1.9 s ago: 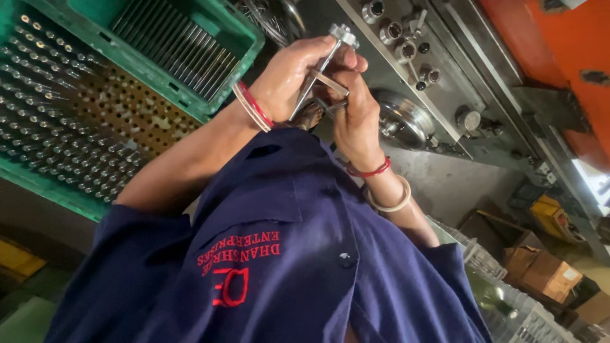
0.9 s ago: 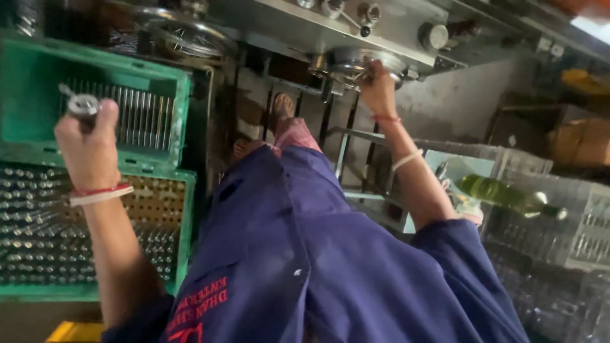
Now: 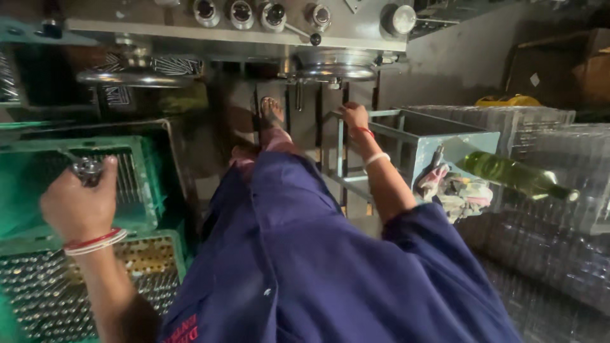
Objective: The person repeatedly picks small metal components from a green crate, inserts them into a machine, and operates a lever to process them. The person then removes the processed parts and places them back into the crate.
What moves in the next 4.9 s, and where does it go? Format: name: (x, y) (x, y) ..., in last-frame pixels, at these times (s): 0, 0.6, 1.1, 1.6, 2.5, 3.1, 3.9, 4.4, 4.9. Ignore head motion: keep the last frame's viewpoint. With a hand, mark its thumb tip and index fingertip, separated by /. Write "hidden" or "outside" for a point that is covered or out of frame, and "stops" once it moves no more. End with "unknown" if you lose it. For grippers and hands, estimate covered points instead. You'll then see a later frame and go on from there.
steel rod: (89, 170) (97, 169) (103, 160) (39, 180) (4, 196) (15, 209) (28, 323) (41, 276) hidden
round metal clamp with screw: (86, 166) (95, 165) (102, 157) (35, 179) outside hidden hidden hidden hidden
left hand: (107, 169)/(97, 180) (119, 175)/(108, 189) (129, 163)/(111, 186) (59, 161)/(20, 174) outside/(15, 193) (1, 203)/(27, 202) (13, 330)/(30, 328) (32, 269)/(47, 273) (20, 237)/(28, 245)
right hand: (337, 103)/(339, 101) (327, 90)/(329, 92) (335, 91)/(330, 87) (221, 65)/(212, 24) (21, 187)/(56, 193) (26, 231)/(38, 217) (102, 194)/(98, 193) (128, 180)/(132, 178) (94, 206)/(88, 201)

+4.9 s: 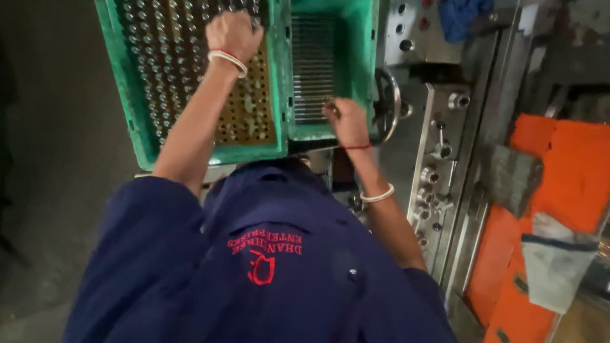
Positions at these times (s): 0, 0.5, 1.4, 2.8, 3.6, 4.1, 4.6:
steel rod: (331, 106) (352, 77) (433, 139) (444, 177) (288, 113) (552, 177) hidden
round metal clamp with screw: hidden (338, 80) (441, 102) (455, 159) (299, 84) hidden hidden
left hand: (257, 24)/(244, 28) (350, 58)/(337, 84) (444, 86)/(445, 96) (487, 171)/(449, 173) (305, 68)/(306, 75) outside outside
right hand: (323, 109)/(328, 103) (365, 107)/(367, 108) (428, 171)/(447, 170) (433, 194)/(423, 213) (358, 258)/(355, 268) outside outside

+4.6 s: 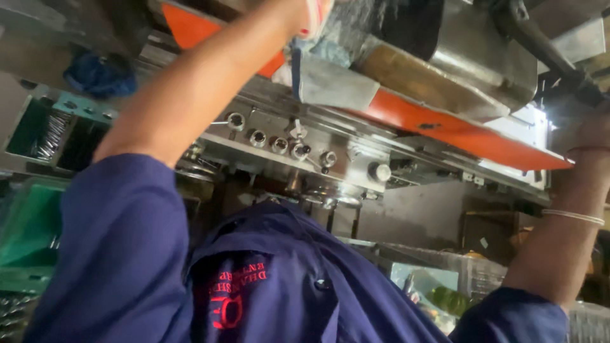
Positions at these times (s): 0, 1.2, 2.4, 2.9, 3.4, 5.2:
long dark machine lever: (548, 55) (571, 29) (583, 51) (573, 42) (579, 48) hidden
left hand: outside/(353, 4) outside outside outside outside unknown
right hand: (571, 108)/(586, 100) (603, 82)/outside outside outside outside unknown

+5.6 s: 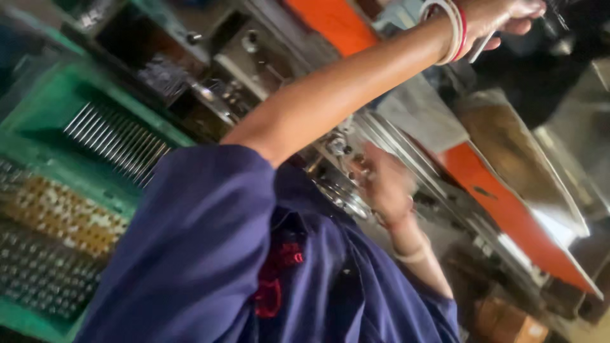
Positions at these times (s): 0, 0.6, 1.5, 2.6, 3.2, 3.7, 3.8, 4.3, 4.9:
steel rod: (483, 44) (162, 27) (166, 64) hidden hidden hidden hidden hidden hidden
steel rod: hidden hidden hidden hidden hidden (175, 133) (173, 124) (154, 96) (198, 95)
small control lever with black knob: (260, 84) (273, 79) (257, 74) stops
left hand: outside (173, 17)/(176, 23) (165, 46)/(160, 55) outside (69, 155)/(62, 170) (54, 120)/(51, 133) (39, 112)/(33, 129) (124, 79)/(136, 101) (183, 65)/(195, 70)
right hand: (356, 170)/(367, 144) (255, 94)/(258, 89) (193, 61)/(193, 79) (161, 135)/(161, 130) (172, 140)/(172, 142) (169, 138)/(174, 133) (162, 130)/(166, 124) (175, 104)/(181, 110) (213, 113)/(223, 114)

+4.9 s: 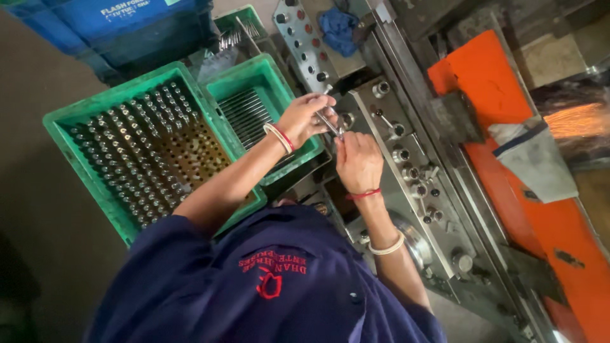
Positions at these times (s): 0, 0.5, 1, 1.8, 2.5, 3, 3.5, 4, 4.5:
steel rod: (328, 123) (338, 121) (358, 135) (355, 144) (246, 140) (312, 112) (529, 115) hidden hidden
round metal clamp with screw: (322, 99) (344, 89) (343, 119) (343, 125) (243, 109) hidden hidden hidden hidden
left hand: (324, 97)/(330, 103) (343, 85)/(346, 89) (367, 121)/(355, 122) (364, 125)/(352, 140) (245, 92)/(243, 95) (339, 64)/(338, 68) (564, 83)/(550, 94) (592, 103)/(585, 104) (605, 77)/(595, 86)
right hand: (338, 140)/(345, 144) (340, 138)/(348, 138) (369, 150)/(369, 148) (362, 159)/(367, 163) (375, 213)/(377, 226) (434, 274)/(433, 280) outside outside outside

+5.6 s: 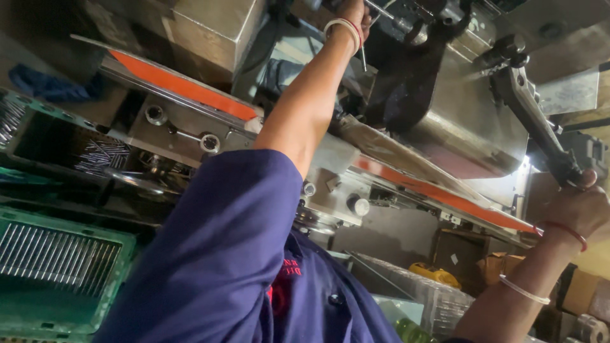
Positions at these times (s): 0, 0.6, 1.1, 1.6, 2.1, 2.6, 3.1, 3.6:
long dark machine lever: (539, 124) (544, 107) (551, 101) (545, 113) (543, 109) hidden hidden hidden
small control lever with black knob: (188, 135) (188, 135) (188, 135) (188, 135) (188, 135) (188, 135) (223, 116) (204, 117)
right hand: (583, 182)/(570, 200) (577, 170)/(583, 176) (577, 155)/(579, 161) (574, 161)/(570, 170) (581, 163)/(589, 165) (384, 175)/(383, 173) (221, 130)/(218, 104) (126, 111)/(134, 130)

